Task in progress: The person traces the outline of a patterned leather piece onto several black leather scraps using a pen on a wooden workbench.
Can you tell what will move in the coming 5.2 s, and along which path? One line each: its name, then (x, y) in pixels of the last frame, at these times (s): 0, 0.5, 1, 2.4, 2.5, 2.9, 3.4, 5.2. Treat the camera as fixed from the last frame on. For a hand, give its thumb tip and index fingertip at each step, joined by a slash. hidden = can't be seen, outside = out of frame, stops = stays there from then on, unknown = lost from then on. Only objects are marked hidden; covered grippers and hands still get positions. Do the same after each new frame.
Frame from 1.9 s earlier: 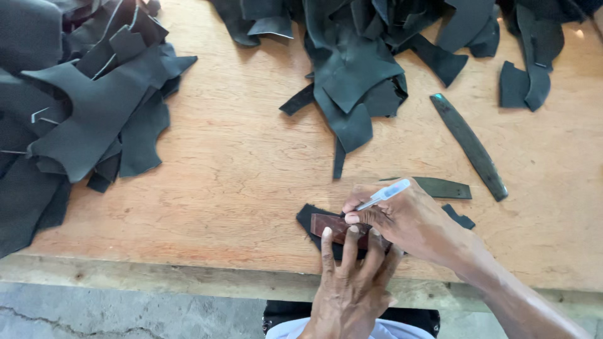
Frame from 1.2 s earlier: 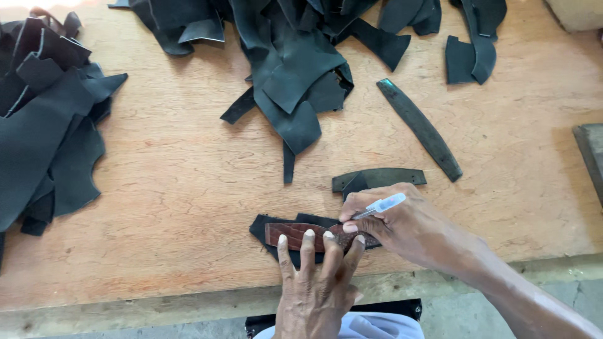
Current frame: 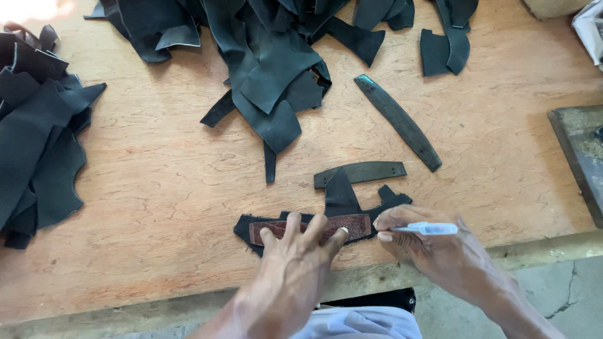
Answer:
pen with translucent blue cap: (419, 229) (340, 263) (310, 256) (428, 233) (429, 233) (342, 220) (458, 164) (438, 172)
reddish-brown patterned leather template: (311, 229) (296, 249) (293, 252) (310, 243) (314, 245) (314, 233) (420, 160) (408, 160)
left hand: (302, 289)/(334, 233) (294, 223)/(350, 229) (305, 225)/(347, 230) (292, 222)/(348, 224) (307, 225)/(343, 218) (223, 215)/(227, 194) (274, 259)/(256, 202) (7, 108)/outside
right hand: (377, 240)/(377, 227) (285, 265)/(279, 253) (262, 259)/(263, 247) (394, 246)/(383, 232) (397, 233)/(384, 226) (356, 236)/(357, 218) (450, 174)/(459, 177) (431, 177)/(437, 174)

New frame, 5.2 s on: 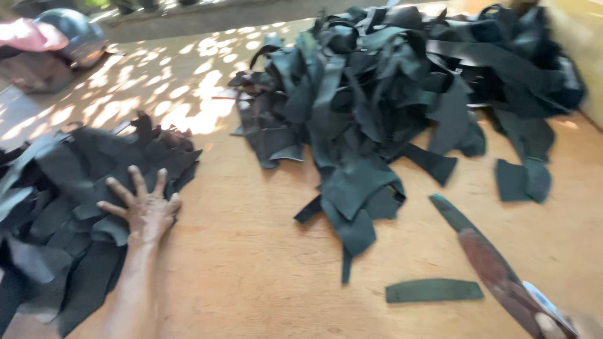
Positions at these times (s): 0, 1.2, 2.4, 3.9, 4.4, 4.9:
pen with translucent blue cap: (546, 306) (592, 290) (478, 281) outside outside outside
reddish-brown patterned leather template: (504, 285) (540, 278) stops
long branching black leather scrap: (356, 193) (375, 251) (416, 278) (429, 270) stops
short olive-green strap template: (434, 290) (434, 290) (478, 308) outside outside outside
left hand: (180, 198)/(165, 172) (338, 323)/(343, 311) outside/(348, 330) outside outside outside
right hand: (538, 310)/(545, 308) (582, 309)/outside (486, 305)/(482, 288) outside outside outside

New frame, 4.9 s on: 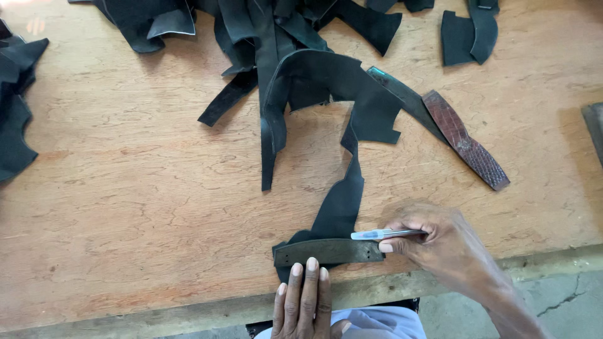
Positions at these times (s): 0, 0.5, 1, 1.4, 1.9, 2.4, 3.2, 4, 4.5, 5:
pen with translucent blue cap: (386, 234) (388, 229) (371, 227) (468, 184) (478, 188) (340, 42) (446, 16) (490, 138) (542, 120) (529, 131)
reddish-brown patterned leather template: (464, 143) (464, 143) (464, 143) (464, 143) (464, 143) (464, 143) (464, 143) (477, 154) (522, 140) (497, 152)
long branching black leather scrap: (351, 146) (351, 146) (351, 146) (356, 145) (347, 145) (347, 138) (385, 151) (409, 161) (428, 197) (417, 205)
short olive-green strap template: (329, 251) (332, 246) (333, 248) (416, 206) (440, 208) (472, 184) stops
left hand: (348, 320)/(325, 272) (352, 311)/(326, 267) (320, 309)/(292, 272) (304, 284)/(275, 243) (238, 259)/(229, 227) (225, 252)/(219, 221) (226, 212)/(222, 173) (374, 197)/(383, 148) (423, 252)/(429, 194) (313, 234)/(320, 201)
right hand: (378, 247)/(381, 231) (383, 239)/(387, 227) (372, 250)/(382, 233) (454, 209)/(469, 209) (470, 210)/(483, 208) (349, 103)/(363, 45) (423, 32)/(441, 72) (466, 178)/(496, 164) (526, 153)/(537, 145) (506, 161)/(501, 158)

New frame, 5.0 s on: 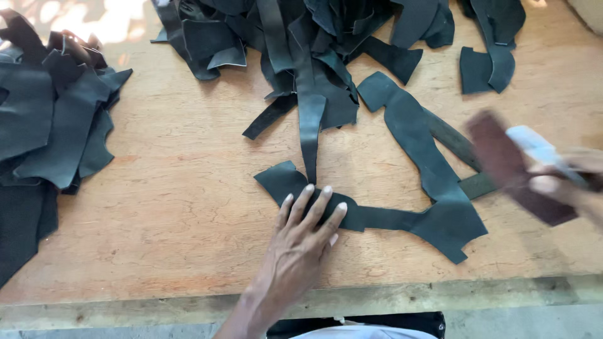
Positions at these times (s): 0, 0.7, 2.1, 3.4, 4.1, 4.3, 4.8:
pen with translucent blue cap: (546, 155) (387, 198) (496, 127) (426, 132) (343, 219) (337, 214) (336, 211)
reddish-brown patterned leather template: (516, 174) (388, 219) (359, 205) (359, 205) (324, 237) (322, 240) (319, 235)
long branching black leather scrap: (438, 221) (426, 185) (414, 205) stops
long dark strap template with teal tip: (449, 137) (449, 137) (469, 129) (387, 132) (380, 133) stops
left hand: (339, 234)/(347, 205) (281, 198)/(267, 188) (258, 224)/(258, 208) (260, 224)/(258, 209) (259, 225)/(259, 209) (257, 227)/(257, 211) (320, 279)/(310, 250)
right hand: (526, 183)/(521, 181) (386, 212)/(395, 210) (494, 152)/(507, 144) (417, 169)/(424, 156) (348, 233)/(351, 226) (351, 234)/(357, 231) (345, 228)/(364, 225)

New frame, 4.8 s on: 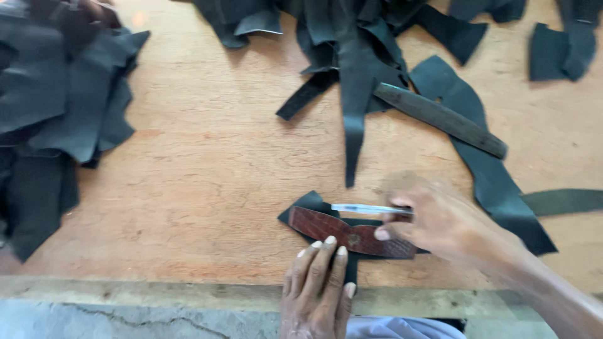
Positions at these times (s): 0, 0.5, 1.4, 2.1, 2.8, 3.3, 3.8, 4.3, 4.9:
pen with translucent blue cap: (369, 209) (445, 210) (415, 219) (420, 218) (407, 216) (417, 218) (423, 214) (421, 212) (336, 174)
reddish-brown patterned leather template: (351, 237) (346, 235) (344, 242) (342, 239) (339, 238) (350, 239) (349, 237) (346, 234) (338, 235)
left hand: (350, 285)/(340, 252) (343, 285)/(338, 251) (251, 251)/(217, 219) (269, 251)/(239, 208) (323, 267)/(327, 231) (300, 250)/(296, 194) (314, 252)/(307, 203) (369, 290)/(360, 239) (372, 290)/(361, 241)
right hand: (381, 229)/(400, 226) (429, 231)/(429, 218) (404, 251)/(417, 225) (399, 248)/(409, 218) (397, 248)/(421, 223) (412, 226)/(416, 223) (415, 225)/(415, 220) (409, 241)/(420, 220) (306, 211)/(306, 210)

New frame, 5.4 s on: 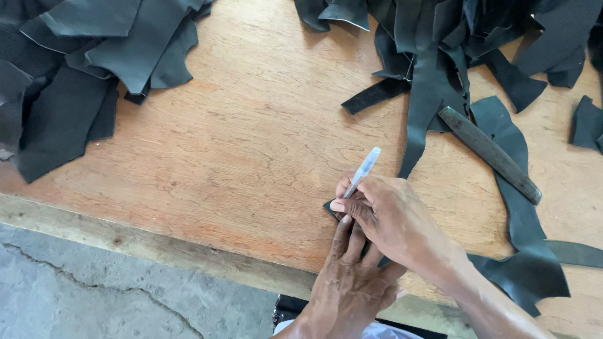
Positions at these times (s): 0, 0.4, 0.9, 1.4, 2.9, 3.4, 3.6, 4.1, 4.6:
pen with translucent blue cap: (361, 173) (358, 173) (376, 165) (401, 175) (528, 280) (533, 274) (528, 280) (543, 330) (403, 262)
reddish-brown patterned leather template: (343, 215) (343, 214) (364, 228) (391, 240) (390, 245) (391, 246) (393, 246) (416, 250) (426, 255)
left hand: (397, 294)/(409, 257) (398, 293)/(410, 257) (397, 299)/(406, 257) (394, 299)/(410, 257) (396, 301)/(411, 258) (396, 301)/(414, 259) (400, 302)/(414, 259) (388, 277)/(418, 259) (397, 239)/(410, 244)
right hand: (337, 202)/(342, 198) (335, 196)/(341, 191) (347, 186)/(352, 183) (373, 194)/(374, 190) (473, 271)/(476, 257) (472, 264)/(476, 257) (476, 271)/(481, 264) (469, 294)/(477, 287) (357, 245)/(363, 233)

